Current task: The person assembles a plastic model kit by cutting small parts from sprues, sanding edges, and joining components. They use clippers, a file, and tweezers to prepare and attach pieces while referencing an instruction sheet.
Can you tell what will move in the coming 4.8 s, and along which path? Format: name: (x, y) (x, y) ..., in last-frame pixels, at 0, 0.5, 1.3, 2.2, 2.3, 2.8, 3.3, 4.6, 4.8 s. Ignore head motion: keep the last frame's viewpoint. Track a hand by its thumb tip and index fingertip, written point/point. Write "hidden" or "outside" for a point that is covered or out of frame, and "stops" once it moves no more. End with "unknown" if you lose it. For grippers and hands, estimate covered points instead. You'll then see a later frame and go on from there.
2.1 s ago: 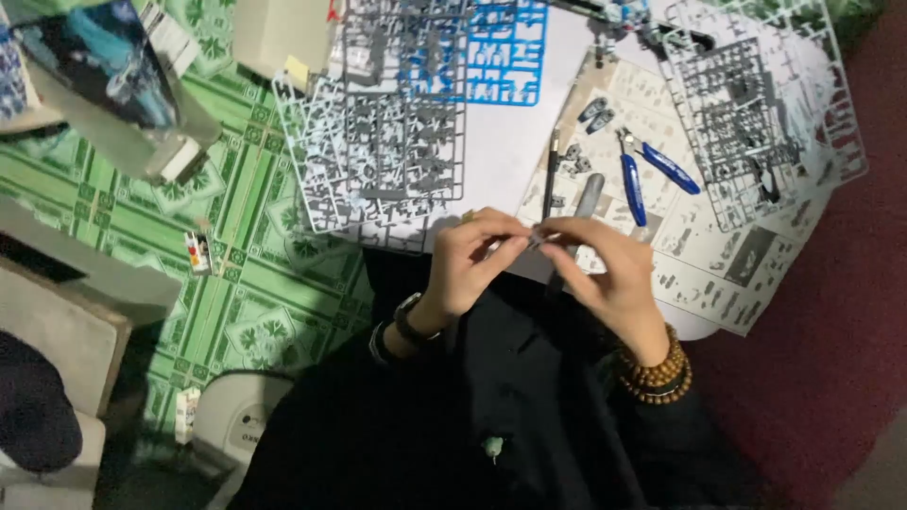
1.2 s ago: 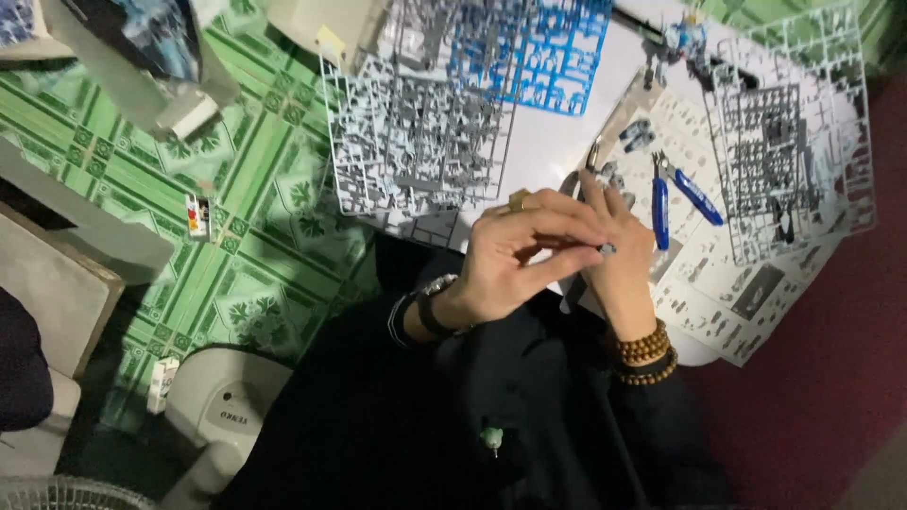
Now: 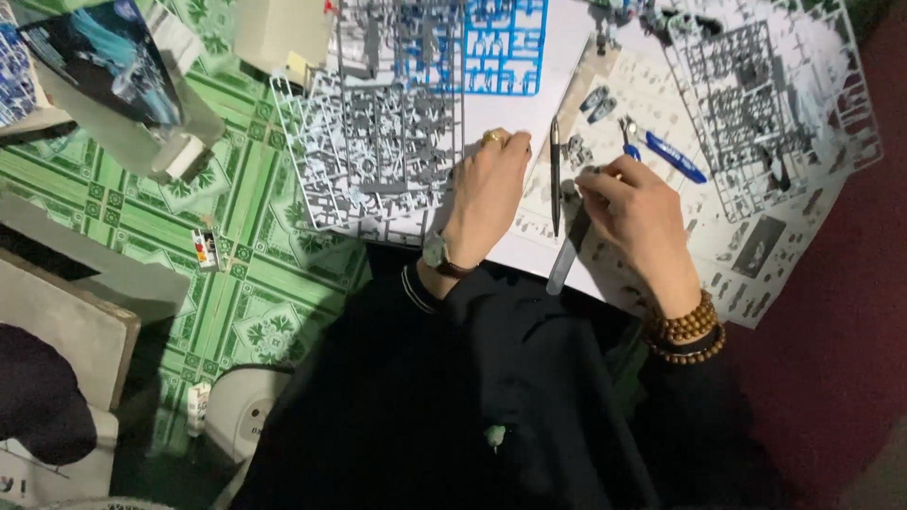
small gray plastic part: (580, 181) (619, 207) (758, 224) (677, 251) (636, 262) (591, 278) (587, 261) hidden hidden
left hand: (522, 152)/(522, 141) (560, 251)/(546, 236) (564, 290)/(573, 244) (583, 308)/(594, 281) (584, 293)/(597, 267) (570, 289)/(602, 274) (579, 260)/(578, 250) (568, 287)/(571, 258) (568, 288)/(572, 258)
right hand: (590, 196)/(582, 180) (622, 218)/(627, 198) (769, 240)/(750, 201) (685, 259)/(705, 231) (645, 284)/(648, 251) (602, 272)/(594, 253) (593, 268)/(602, 243) (596, 221)/(597, 203) (608, 205)/(610, 185)

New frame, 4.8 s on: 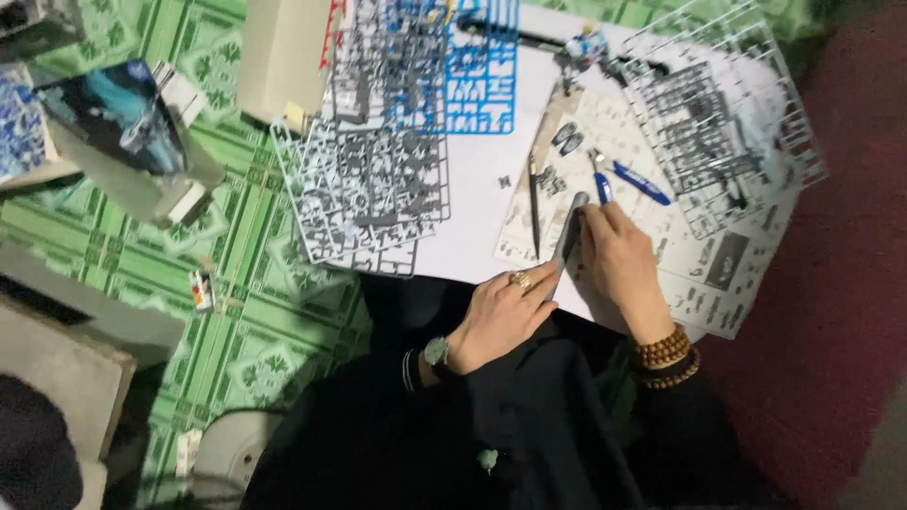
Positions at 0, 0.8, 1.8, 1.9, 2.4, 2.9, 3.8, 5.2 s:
left hand: (553, 304)/(555, 275) (552, 300)/(554, 273) (550, 304)/(553, 275) (551, 304)/(552, 276) (550, 310)/(547, 288) (549, 308)/(553, 280) (596, 312)/(611, 267) (610, 302)/(610, 287)
right hand: (585, 224)/(585, 206) (578, 236)/(577, 216) (583, 233)/(582, 213) (585, 233)/(586, 212) (579, 242)/(573, 218) (589, 237)/(585, 214) (646, 291)/(625, 283) (609, 304)/(614, 287)

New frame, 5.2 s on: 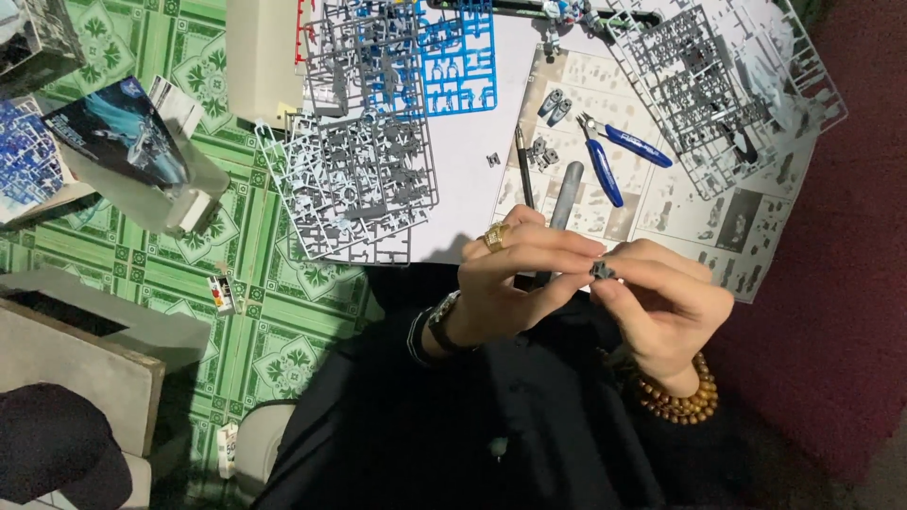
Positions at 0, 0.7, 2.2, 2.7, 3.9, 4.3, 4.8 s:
small gray plastic part: (599, 269) (484, 186) (491, 173) stops
small gray plastic part: hidden hidden (608, 230) (623, 230) (614, 246) (636, 245) (645, 253)
left hand: (591, 274)/(586, 258) (485, 191)/(482, 177) (584, 239)/(591, 202) (599, 243)/(604, 227) (586, 259)/(596, 251) (601, 260)/(614, 253) (625, 273)/(623, 254)
right hand: (596, 276)/(600, 258) (546, 217)/(543, 202) (627, 226)/(617, 231) (635, 227)/(628, 215) (743, 278)/(749, 266) (633, 257)/(658, 220) (641, 257)/(660, 225)

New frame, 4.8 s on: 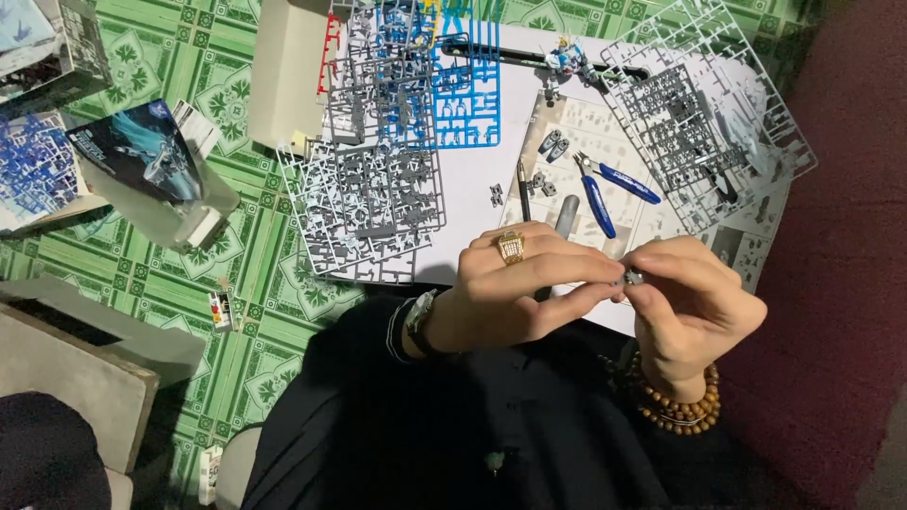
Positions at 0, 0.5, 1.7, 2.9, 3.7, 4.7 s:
small gray plastic part: (632, 276) (644, 289) (654, 286) hidden hidden (551, 244)
left hand: (614, 293)/(612, 274) (632, 300)/(633, 271) (636, 290)/(633, 265) (554, 354)/(559, 299) (548, 353)/(558, 301) (547, 344)/(556, 292)
right hand: (629, 282)/(645, 253) (647, 287)/(652, 256) (652, 294)/(665, 265) (571, 254)/(568, 243) (579, 261)/(567, 241) (567, 246)/(559, 236)

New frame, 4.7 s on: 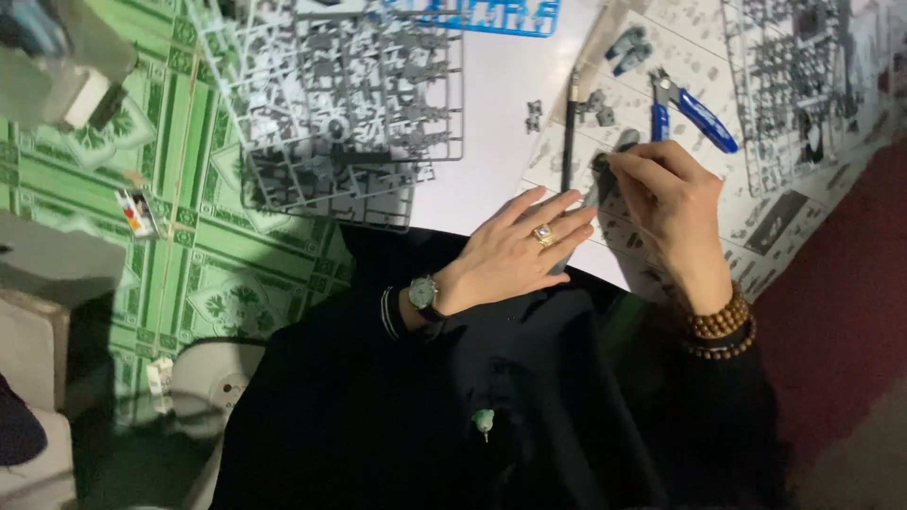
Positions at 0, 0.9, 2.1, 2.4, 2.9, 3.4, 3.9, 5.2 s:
small gray plastic part: (601, 163) hidden hidden hidden hidden hidden (672, 264) hidden
left hand: (566, 280)/(588, 221) (552, 268)/(581, 226) (550, 265)/(551, 224) (554, 264)/(565, 226) (566, 270)/(574, 229) (571, 280)/(587, 228) (634, 259)/(650, 233) (581, 226)/(590, 208)
right hand: (620, 168)/(615, 154) (598, 187)/(607, 170) (619, 178)/(624, 186) (598, 182)/(609, 181) (596, 230)/(598, 194) (622, 221)/(627, 206) (701, 262)/(674, 259) (589, 231)/(581, 211)

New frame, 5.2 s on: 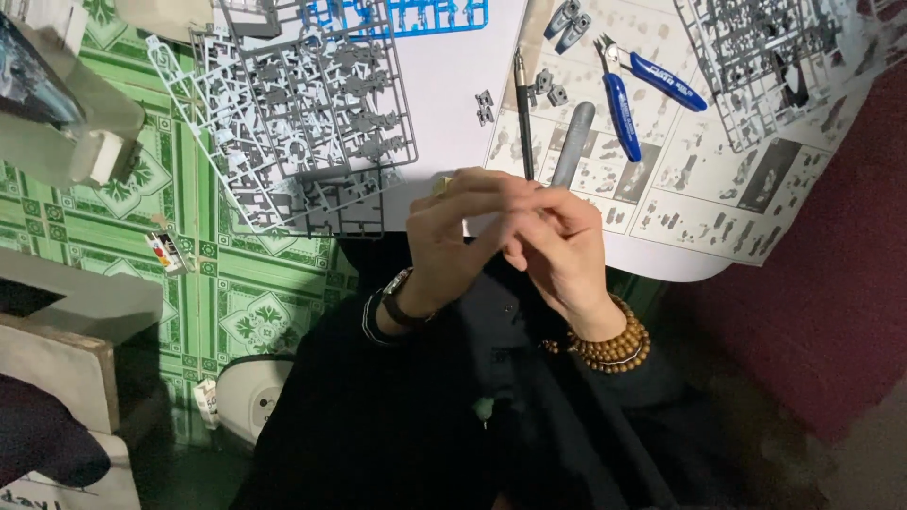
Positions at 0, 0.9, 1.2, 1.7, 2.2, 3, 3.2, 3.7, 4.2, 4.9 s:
black hobby knife: (524, 116) (552, 140) (712, 285) (696, 346) (724, 314) (713, 311) (721, 314) (715, 310) (712, 311) (709, 322)
small gray plastic part: hidden (539, 230) (568, 226) (604, 246) (615, 262) stops
left hand: (516, 214)/(519, 195) (540, 238)/(524, 214) (563, 243)/(557, 220) (592, 263)/(591, 237) (598, 269)/(598, 251) (598, 264)/(597, 253) (596, 265)/(595, 254) (601, 267)/(601, 250) (596, 267)/(601, 255) (592, 274)/(599, 257)
right hand: (528, 218)/(518, 199) (562, 187)/(543, 151) (679, 246)/(735, 219) (682, 315)/(686, 273) (704, 291)/(700, 258) (702, 304)/(701, 265) (700, 311)/(702, 267) (699, 295)/(686, 256) (695, 304)/(676, 261) (701, 312)/(681, 265)

